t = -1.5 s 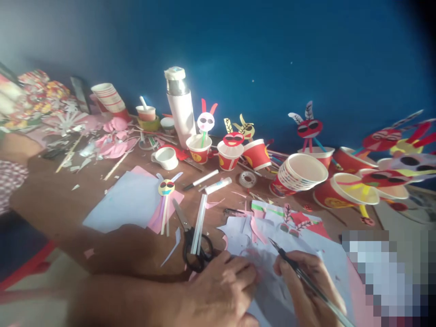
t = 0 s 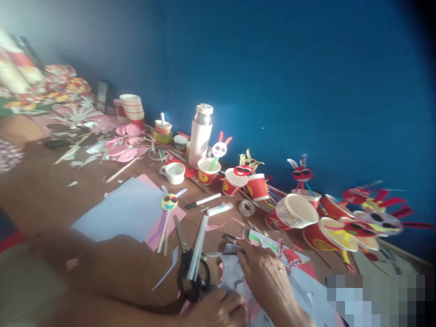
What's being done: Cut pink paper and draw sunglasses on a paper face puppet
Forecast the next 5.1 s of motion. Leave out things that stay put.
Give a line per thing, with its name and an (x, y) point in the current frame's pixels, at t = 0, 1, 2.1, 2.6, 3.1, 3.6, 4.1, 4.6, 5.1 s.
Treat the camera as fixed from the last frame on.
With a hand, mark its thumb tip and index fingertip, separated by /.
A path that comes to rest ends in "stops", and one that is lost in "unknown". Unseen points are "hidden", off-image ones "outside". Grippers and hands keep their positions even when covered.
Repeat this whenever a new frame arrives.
white marker with black tip: (207, 200) (199, 201) (304, 307) outside outside outside outside outside outside
black marker cap: (191, 206) (188, 205) hidden outside outside stops
right hand: (245, 252)/(236, 243) (198, 201)/(195, 203) outside/(300, 325) outside/(339, 321) (278, 309)/(275, 310) (269, 305)/(274, 316) (267, 304)/(271, 316) (266, 304)/(271, 314) (269, 306)/(274, 316)

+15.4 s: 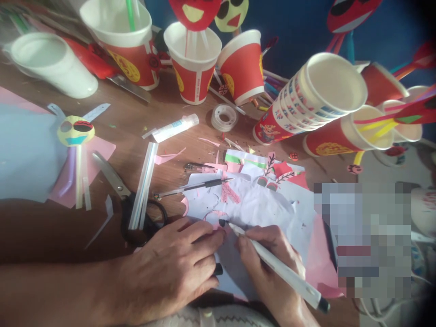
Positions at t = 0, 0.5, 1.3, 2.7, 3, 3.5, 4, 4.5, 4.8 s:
left hand: (223, 280)/(212, 264) (223, 282)/(210, 270) stops

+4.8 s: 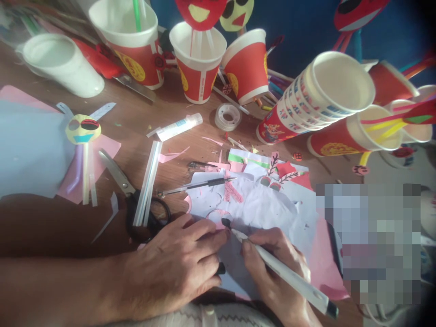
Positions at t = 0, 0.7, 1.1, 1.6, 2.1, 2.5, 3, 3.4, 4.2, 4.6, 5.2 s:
white marker with black tip: (282, 271) (281, 266) (281, 270) (281, 270) (278, 271) (282, 272) (282, 269) (283, 268) (280, 267) (292, 274) (342, 291)
right hand: (249, 241)/(253, 249) (248, 236)/(252, 245) (248, 240)/(252, 247) (249, 240)/(252, 247) (246, 239)/(249, 247) (250, 240)/(253, 248) (250, 238)/(255, 247) (250, 238)/(254, 246) (248, 237)/(253, 245) (256, 242)/(261, 251) (296, 250)/(320, 251)

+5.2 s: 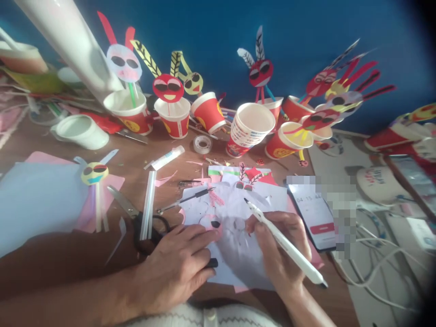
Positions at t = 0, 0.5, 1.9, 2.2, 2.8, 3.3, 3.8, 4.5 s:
white marker with black tip: (285, 243) (252, 242) (246, 241) (245, 242) (272, 225) (275, 223) (255, 242) (247, 238)
right hand: (259, 226)/(269, 220) (232, 230)/(236, 239) (225, 227)/(229, 234) (224, 228)/(227, 233) (253, 212)/(255, 213) (255, 212)/(258, 211) (234, 230)/(236, 238) (226, 230)/(230, 234)

